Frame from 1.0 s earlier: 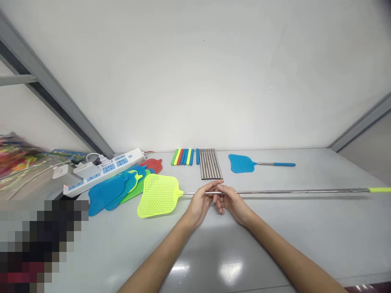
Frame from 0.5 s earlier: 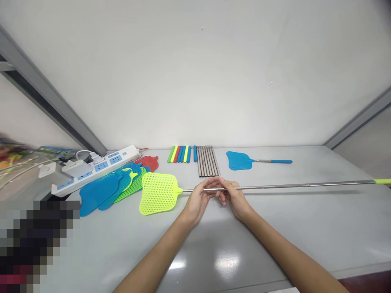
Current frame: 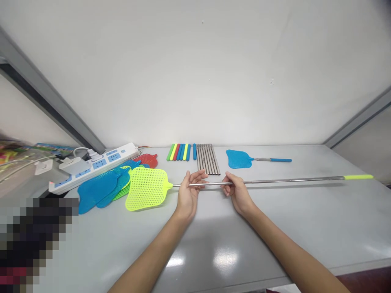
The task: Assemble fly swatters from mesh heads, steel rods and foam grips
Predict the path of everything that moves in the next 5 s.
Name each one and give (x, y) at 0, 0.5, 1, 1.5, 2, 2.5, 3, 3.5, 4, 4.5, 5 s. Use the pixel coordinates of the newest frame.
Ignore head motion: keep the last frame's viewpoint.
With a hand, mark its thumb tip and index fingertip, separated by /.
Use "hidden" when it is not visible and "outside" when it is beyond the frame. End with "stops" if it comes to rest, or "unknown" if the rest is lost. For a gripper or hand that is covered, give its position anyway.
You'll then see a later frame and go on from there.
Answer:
left hand: (191, 172)/(204, 171) (161, 173)/(183, 169) (167, 176)/(181, 176) (169, 180)/(184, 179) (173, 180)/(191, 180) (175, 186)/(195, 186) (178, 188)/(200, 190) (180, 189)/(203, 190) (182, 186)/(203, 188) (185, 185)/(205, 187) (187, 188)/(211, 192)
right hand: (228, 172)/(224, 186) (231, 170)/(229, 182) (228, 172)/(226, 192) (230, 171)/(228, 191) (230, 172)/(227, 191) (227, 175)/(225, 198) (224, 177)/(224, 200) (224, 178)/(223, 200) stops

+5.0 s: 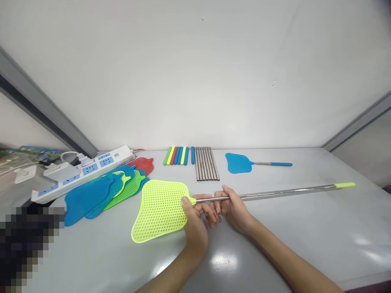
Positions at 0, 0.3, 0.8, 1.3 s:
neon yellow fly swatter with extended steel rod: (254, 195) (256, 195) (260, 196) (266, 194)
left hand: (185, 198)/(210, 201) (186, 198)/(212, 223) (188, 200)/(212, 224) (195, 197)/(216, 213)

